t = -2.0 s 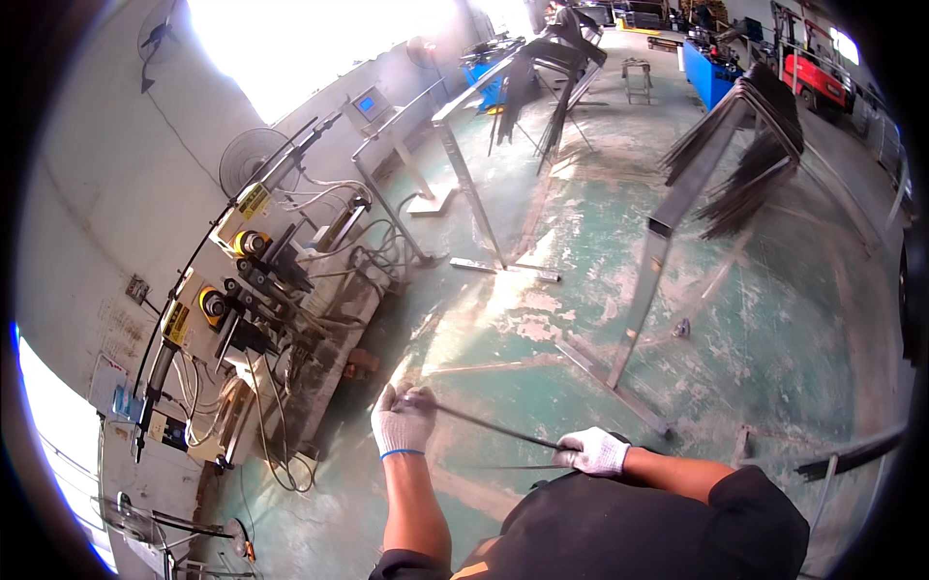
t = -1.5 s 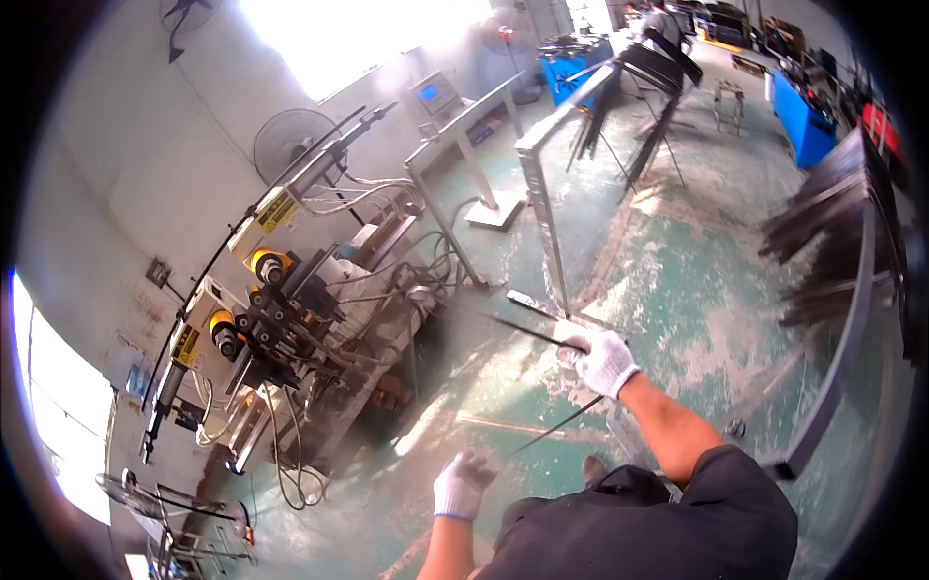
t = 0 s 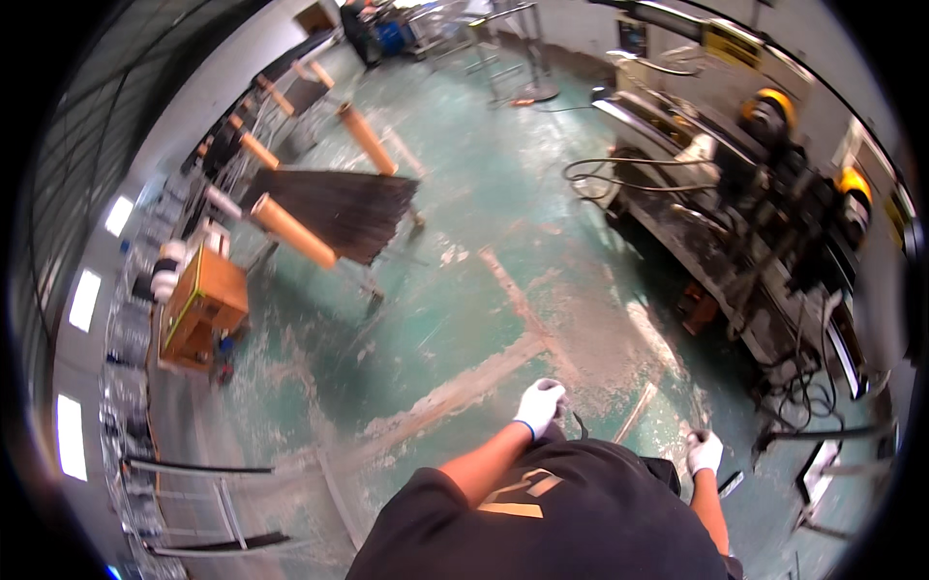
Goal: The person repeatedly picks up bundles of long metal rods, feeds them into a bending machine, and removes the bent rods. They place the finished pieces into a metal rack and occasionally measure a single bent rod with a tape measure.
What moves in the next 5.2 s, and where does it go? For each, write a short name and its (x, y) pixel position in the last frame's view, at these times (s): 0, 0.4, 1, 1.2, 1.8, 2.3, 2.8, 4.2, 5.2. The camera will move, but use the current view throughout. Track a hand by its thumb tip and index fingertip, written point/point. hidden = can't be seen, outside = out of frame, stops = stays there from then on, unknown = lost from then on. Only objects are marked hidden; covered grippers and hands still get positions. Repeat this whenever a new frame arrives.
single straight metal rod: hidden (383, 236) (369, 220) (359, 215) hidden hidden hidden hidden hidden
bundle of long dark metal rods: hidden hidden hidden hidden hidden hidden (329, 175) (506, 185) (765, 178)
left hand: (561, 387)/(561, 386) (427, 342)/(429, 342) (342, 289)/(343, 290) (344, 288)/(346, 289) (315, 269)/(317, 271) (334, 223)/(335, 225) (341, 218)/(344, 219) (426, 117)/(431, 118) (630, 79)/(635, 83)
right hand: (695, 439)/(698, 436) (614, 321)/(615, 323) (433, 281)/(452, 286) (413, 271)/(422, 277) (390, 197)/(399, 183) (391, 198)/(398, 195) (371, 190)/(385, 192) (652, 327)/(663, 317) (831, 248)/(829, 245)

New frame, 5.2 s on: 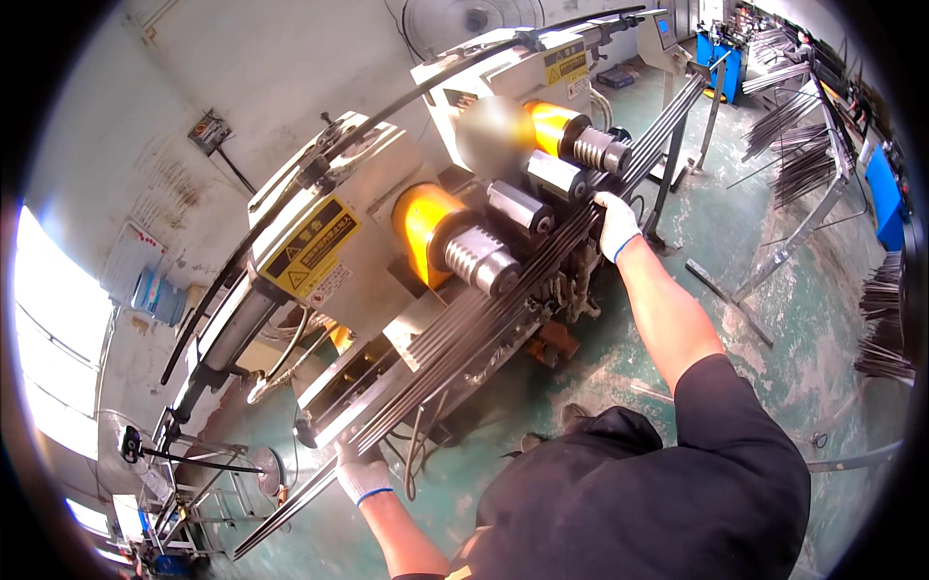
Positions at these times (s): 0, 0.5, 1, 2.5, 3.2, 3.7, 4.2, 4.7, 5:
bundle of long dark metal rods: (525, 283) (537, 264) (538, 261) (483, 287) (571, 235) (545, 233) stops
left hand: (334, 441)/(343, 436) (363, 383)/(375, 375) (333, 418)/(342, 410) (229, 514)/(246, 506) (226, 521)/(243, 509) (417, 504)/(416, 494) (429, 448)/(433, 443) (420, 442)/(423, 439) (353, 441)/(370, 438)
right hand: (596, 194)/(591, 197) (575, 209)/(572, 213) (577, 211)/(571, 213) (620, 395)/(627, 406) (571, 407)/(595, 402) (609, 374)/(619, 378) (624, 352)/(633, 354) (656, 375)/(663, 379) (616, 293)/(621, 296)

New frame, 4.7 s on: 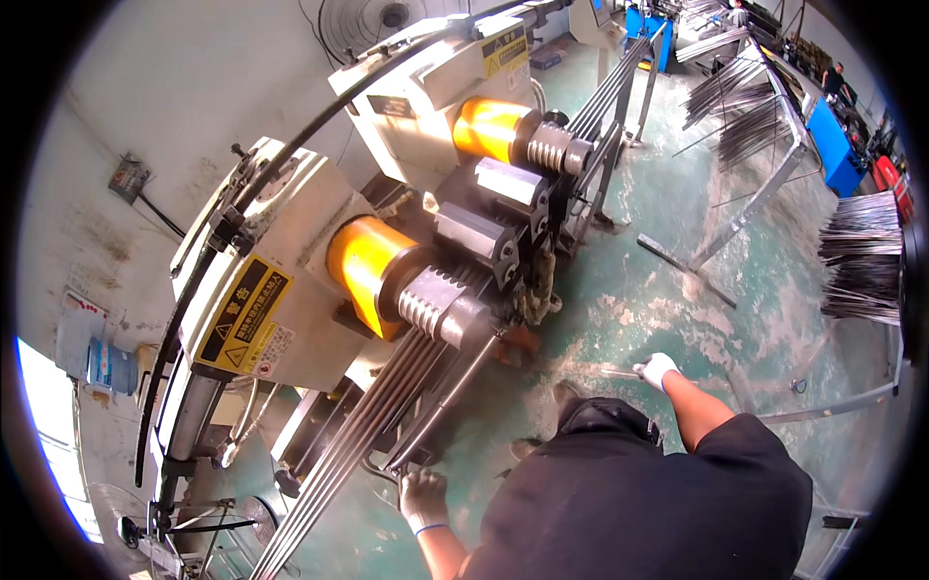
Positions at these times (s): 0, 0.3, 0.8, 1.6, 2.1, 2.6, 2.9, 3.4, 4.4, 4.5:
bundle of long dark metal rods: (508, 244) (508, 244) (512, 225) (516, 234) (509, 225) (508, 230) (509, 231) (511, 231) (521, 224) (524, 223)
left hand: (407, 480)/(409, 477) (341, 501)/(357, 494) (248, 514)/(253, 484) (135, 254)/(128, 244) (216, 149)/(190, 118) (249, 130)/(221, 119) (237, 131)/(210, 114) (213, 156)/(187, 137) (175, 194)/(162, 181) (178, 193)/(164, 180)
right hand: (635, 368)/(642, 369) (588, 297)/(592, 297) (553, 208)/(546, 210) (508, 189)/(509, 184) (495, 189)/(500, 181) (500, 186)/(504, 181) (499, 189)/(501, 181) (508, 188)/(513, 193) (519, 202)/(512, 206) (520, 202)/(513, 205)

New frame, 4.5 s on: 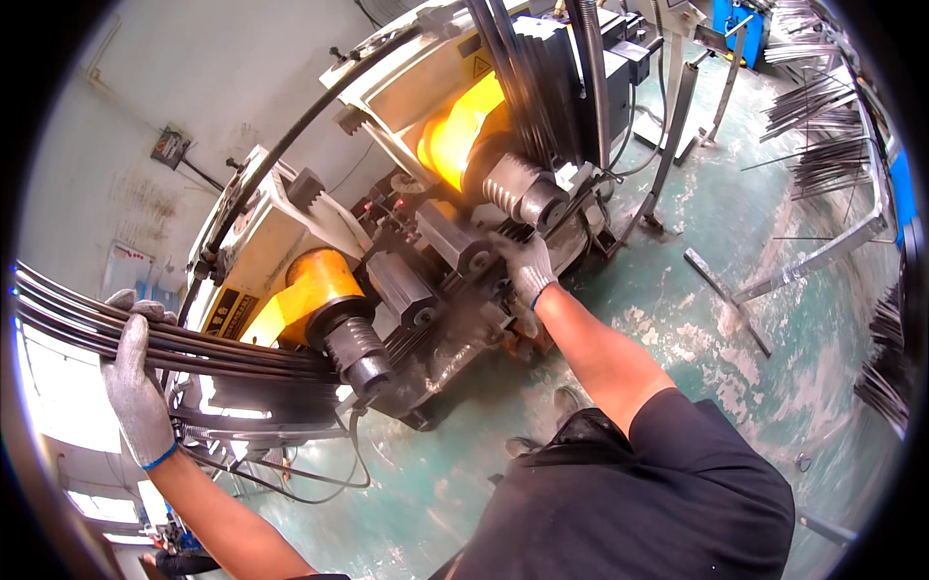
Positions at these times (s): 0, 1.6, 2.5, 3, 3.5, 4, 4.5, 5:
bundle of long dark metal rods: (450, 287) (886, 271) hidden hidden hidden hidden hidden hidden
left hand: (134, 321)/(130, 297) (712, 392)/(714, 385) (682, 484)/(681, 475) outside outside outside outside outside
right hand: (493, 235)/(493, 233) (889, 223)/(890, 224) (789, 322)/(790, 314) (627, 402)/(624, 394) (487, 555)/(483, 544) outside outside outside

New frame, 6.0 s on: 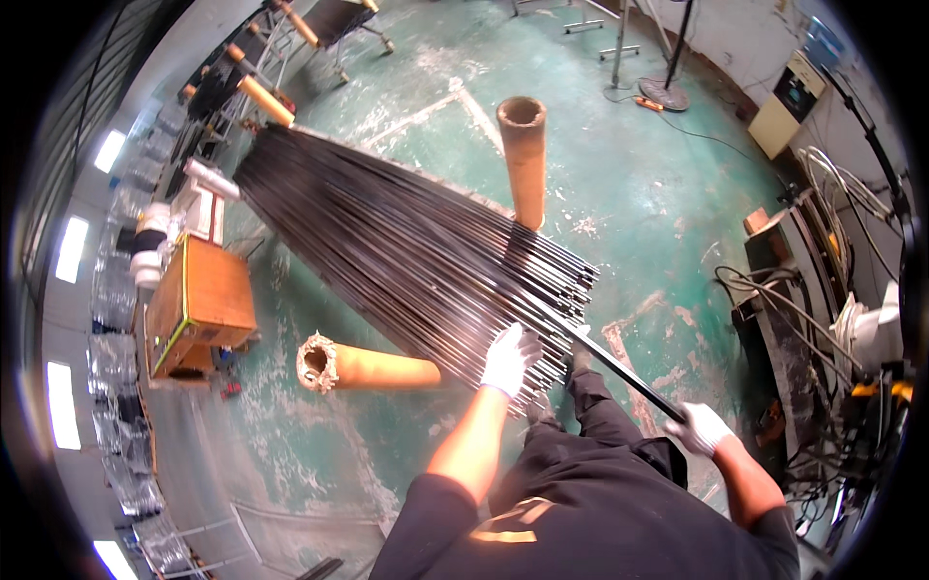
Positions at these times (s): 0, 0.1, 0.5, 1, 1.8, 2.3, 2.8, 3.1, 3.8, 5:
bundle of long dark metal rods: (501, 290) (508, 293) (570, 361) (767, 414) (853, 444) (858, 461) (859, 450) (862, 458) hidden hidden
left hand: (514, 326)/(521, 329) (519, 312)/(530, 319) (600, 351)/(605, 359) (827, 378)/(828, 369) (869, 275)/(868, 286) (876, 315)/(876, 323) (879, 316)/(878, 323) (874, 286)/(873, 291) (883, 337)/(880, 344) (802, 127)/(805, 140)
right hand: (665, 428)/(679, 424) (692, 467)/(709, 461) (737, 519)/(742, 517) (805, 512)/(813, 503) unknown

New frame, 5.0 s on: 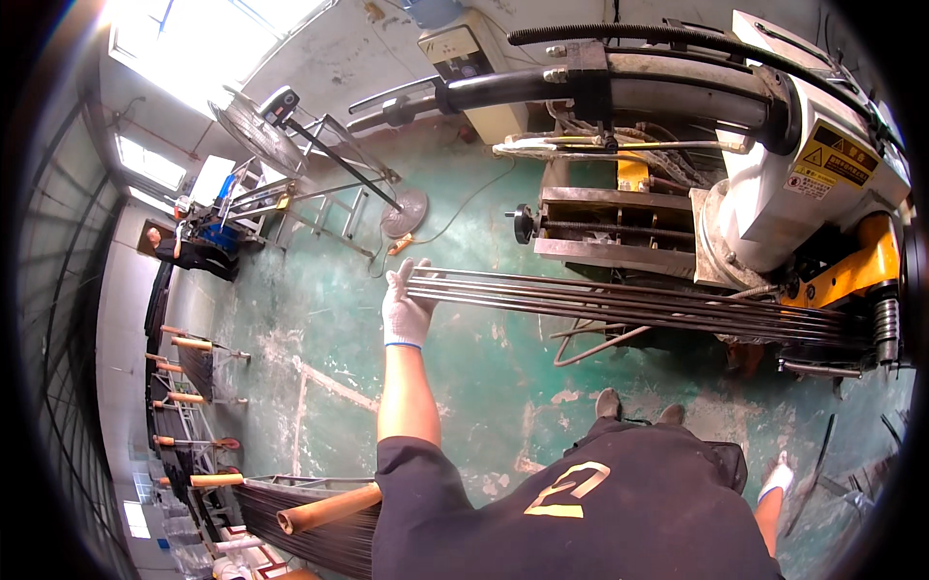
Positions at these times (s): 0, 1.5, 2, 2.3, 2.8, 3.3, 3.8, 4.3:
bundle of long dark metal rods: (864, 328) (893, 337) (893, 337) (893, 337) (893, 337) (899, 339) (902, 348) (896, 343)
left hand: (388, 274)/(412, 264) (650, 382)/(651, 371) (667, 353)/(672, 349) (688, 377)/(696, 375) (697, 308)/(710, 301) (791, 255)/(766, 227) unknown
right hand: (787, 448)/(780, 451) (790, 425)/(790, 430) (801, 446)/(795, 454) (790, 476)/(783, 484) (883, 377)/(878, 374) (904, 329)/(898, 320) (902, 310)/(899, 304) (899, 312)/(899, 305)

